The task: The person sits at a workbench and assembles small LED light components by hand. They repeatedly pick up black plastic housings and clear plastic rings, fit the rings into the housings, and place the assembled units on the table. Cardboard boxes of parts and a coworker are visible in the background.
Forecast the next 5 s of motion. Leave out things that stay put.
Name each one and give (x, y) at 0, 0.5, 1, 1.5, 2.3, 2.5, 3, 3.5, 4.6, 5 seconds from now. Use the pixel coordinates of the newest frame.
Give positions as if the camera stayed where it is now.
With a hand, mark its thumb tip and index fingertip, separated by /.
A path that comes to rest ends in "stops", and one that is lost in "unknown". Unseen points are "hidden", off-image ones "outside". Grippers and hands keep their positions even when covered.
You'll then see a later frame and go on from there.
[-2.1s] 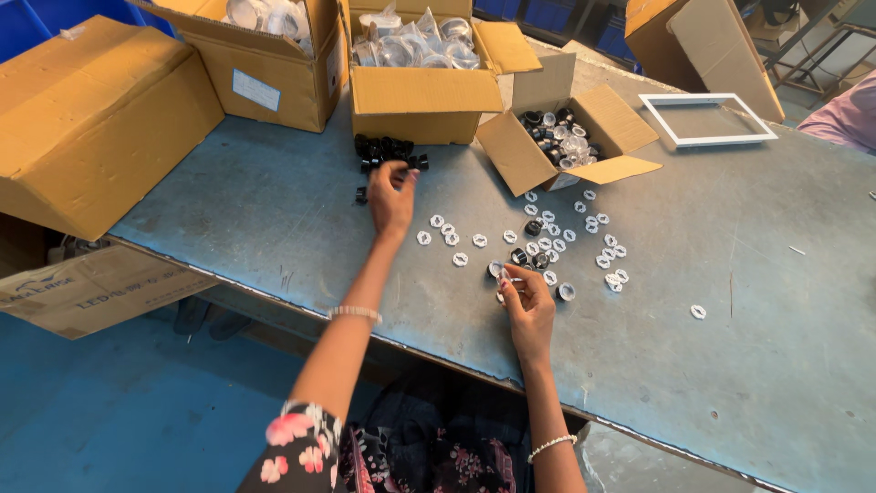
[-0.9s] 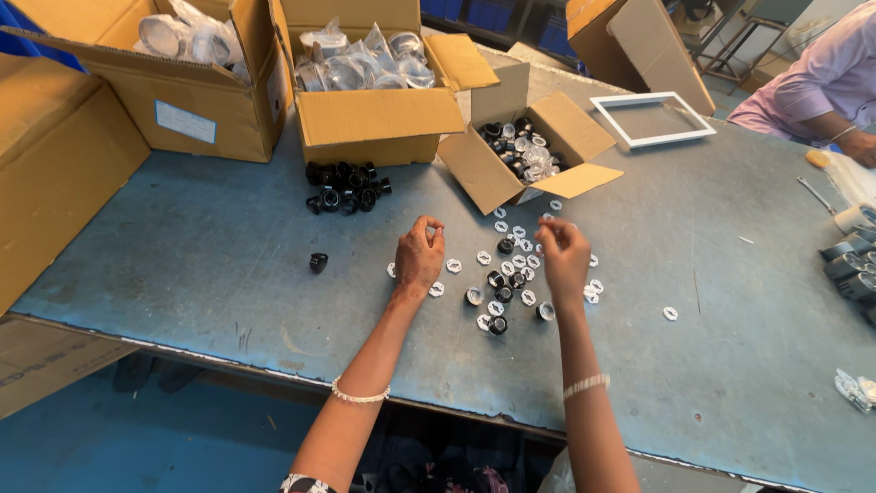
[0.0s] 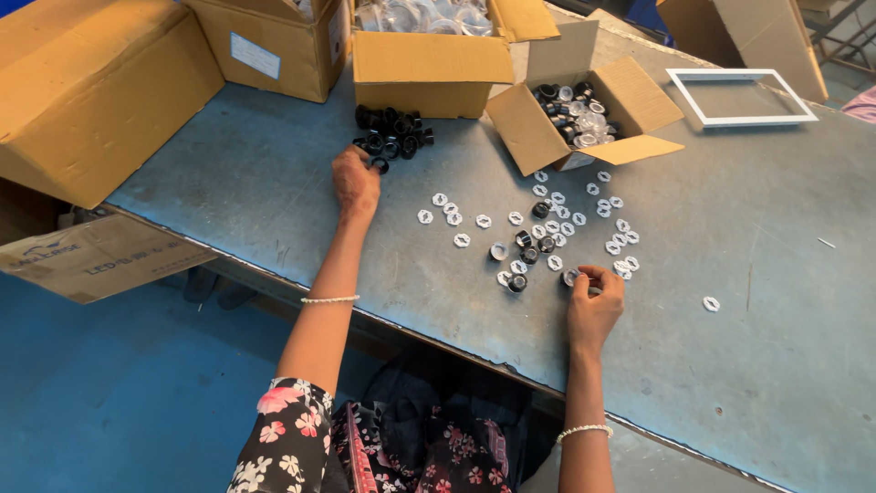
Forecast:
black plastic housing: (517, 283) (519, 282) (522, 274) (520, 282) (517, 283) (516, 283) (514, 283) (517, 280) (523, 282) (516, 319)
clear plastic lens: (517, 281) (518, 279) (519, 273) (519, 280) (516, 282) (515, 282) (518, 282) (515, 279) (521, 279) (516, 314)
left hand: (377, 165)/(365, 158) (469, 236)/(469, 227) (515, 289)/(522, 259) (514, 294)/(520, 271) (511, 294)/(519, 271) (504, 299)/(517, 274) (511, 297)/(518, 271) (507, 291)/(511, 275) (513, 288)/(518, 269) (496, 317)/(518, 315)
right hand: (583, 275)/(584, 269) (514, 298)/(522, 269) (524, 286)/(526, 265) (529, 284)/(521, 279) (520, 287)/(518, 278) (518, 288)/(517, 280) (529, 279)/(520, 290) (511, 295)/(511, 269) (519, 295)/(528, 276) (514, 341)/(533, 322)

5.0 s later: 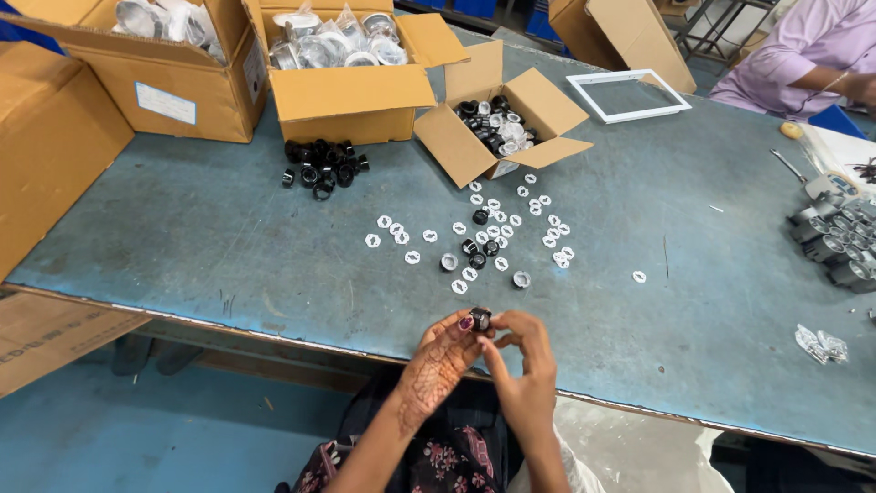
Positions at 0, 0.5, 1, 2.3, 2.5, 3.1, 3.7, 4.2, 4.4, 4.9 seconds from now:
black plastic housing: (479, 320) (501, 347) (502, 382) (484, 400) (488, 391) (485, 368) (424, 276) (412, 266) stops
black plastic housing: (449, 263) (449, 263) (449, 263) (449, 263) (449, 263) (449, 263) (449, 263) (447, 273) (471, 332) (481, 312)
clear plastic lens: (478, 316) (499, 342) (495, 380) (486, 400) (490, 389) (498, 368) (519, 292) hidden hidden hidden
clear plastic lens: (449, 260) (449, 260) (449, 260) (449, 260) (449, 260) (449, 260) (449, 260) (451, 273) (473, 334) (484, 311)
left hand: (461, 322)/(480, 316) (485, 350)/(504, 332) (517, 413)/(510, 366) (498, 428)/(497, 378) (501, 415)/(501, 370) (491, 391)/(489, 352) (435, 291)/(432, 265) (439, 284)/(424, 253) (463, 331)/(474, 308) (465, 318)/(487, 301)
right hand: (482, 341)/(496, 320) (497, 378)/(505, 358) (529, 417)/(517, 385) (520, 416)/(505, 392) (502, 415)/(519, 379) (506, 373)/(497, 358) (515, 278)/(503, 273) (446, 287)/(444, 263) (479, 350)/(458, 323) (488, 353)/(491, 323)

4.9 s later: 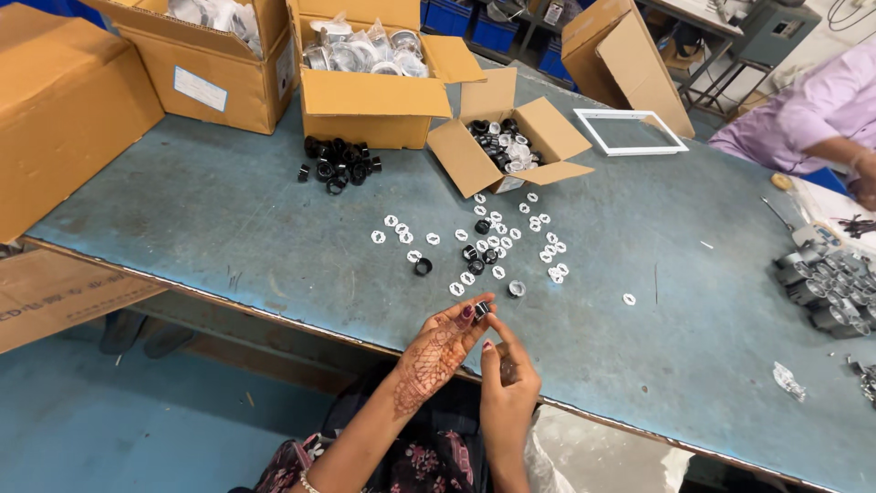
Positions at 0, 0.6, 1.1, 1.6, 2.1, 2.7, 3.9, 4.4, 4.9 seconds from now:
black plastic housing: (482, 310) (468, 328) (480, 348) (488, 361) (487, 369) (495, 318) hidden hidden hidden
clear plastic lens: hidden hidden hidden (511, 433) (523, 410) hidden (550, 243) hidden hidden
clear plastic lens: (485, 308) (469, 324) (478, 346) (488, 360) (487, 368) (519, 316) (549, 222) hidden hidden
left hand: (466, 314)/(487, 302) (468, 335)/(482, 307) (492, 363)/(502, 333) (509, 385)/(516, 357) (501, 400)/(511, 355) (498, 341)/(500, 322) (470, 276)/(475, 272) (454, 271)/(464, 273) (437, 278)/(416, 256)
right hand: (486, 349)/(490, 321) (477, 369)/(481, 336) (502, 388)/(493, 362) (526, 394)/(501, 384) (525, 375)/(503, 379) (525, 344)/(494, 331) (561, 220)/(550, 219) (553, 105)/(538, 130) (467, 270)/(469, 246)

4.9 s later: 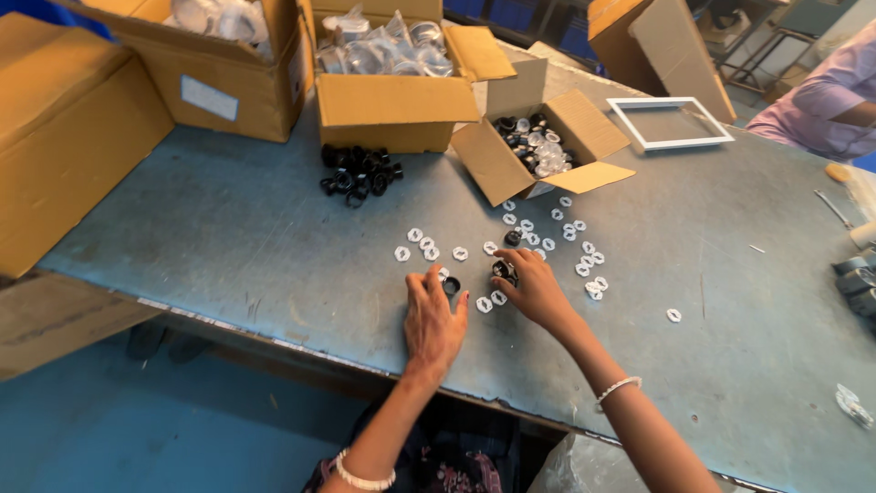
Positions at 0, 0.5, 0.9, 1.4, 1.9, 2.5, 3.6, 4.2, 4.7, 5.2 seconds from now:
black plastic housing: (450, 286) (359, 186) (330, 175) (288, 158) stops
black plastic housing: (501, 270) (535, 326) (541, 330) (509, 337) (494, 321) (510, 343) (507, 337) (520, 339) (512, 333) (510, 335)
left hand: (465, 295)/(441, 272) (372, 193)/(353, 178) (370, 161)/(356, 131) (506, 330)/(516, 326) (501, 327)/(500, 300) (519, 358)/(518, 330) (519, 349)/(517, 326) (524, 357)/(525, 327) (522, 346)/(517, 323) (521, 345)/(517, 324)
right hand: (495, 282)/(497, 256) (531, 333)/(539, 312) (540, 337)/(550, 314) (510, 346)/(509, 325) (512, 333)/(501, 324) (522, 348)/(515, 338) (525, 349)/(508, 328) (537, 329)/(521, 331) (539, 345)/(531, 337) (523, 344)/(514, 332)

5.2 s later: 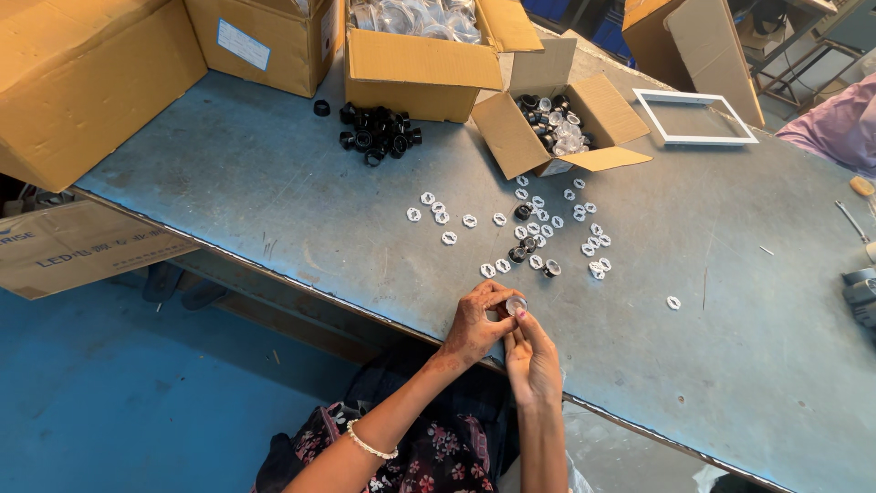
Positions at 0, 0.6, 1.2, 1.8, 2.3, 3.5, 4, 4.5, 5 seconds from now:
left hand: (524, 318)/(522, 298) (520, 319)/(523, 293) (517, 318)/(522, 292) (528, 321)/(524, 304) (525, 323)/(528, 304) (518, 325)/(528, 310) (519, 334)/(525, 315) (518, 330)/(523, 314) (519, 321)/(522, 305)
right hand: (525, 318)/(518, 308) (534, 306)/(517, 304) (534, 313)/(523, 305) (540, 316)/(524, 301) (535, 315)/(520, 301) (515, 335)/(533, 313) (515, 337)/(529, 317) (513, 335)/(525, 310) (523, 330)/(528, 306)

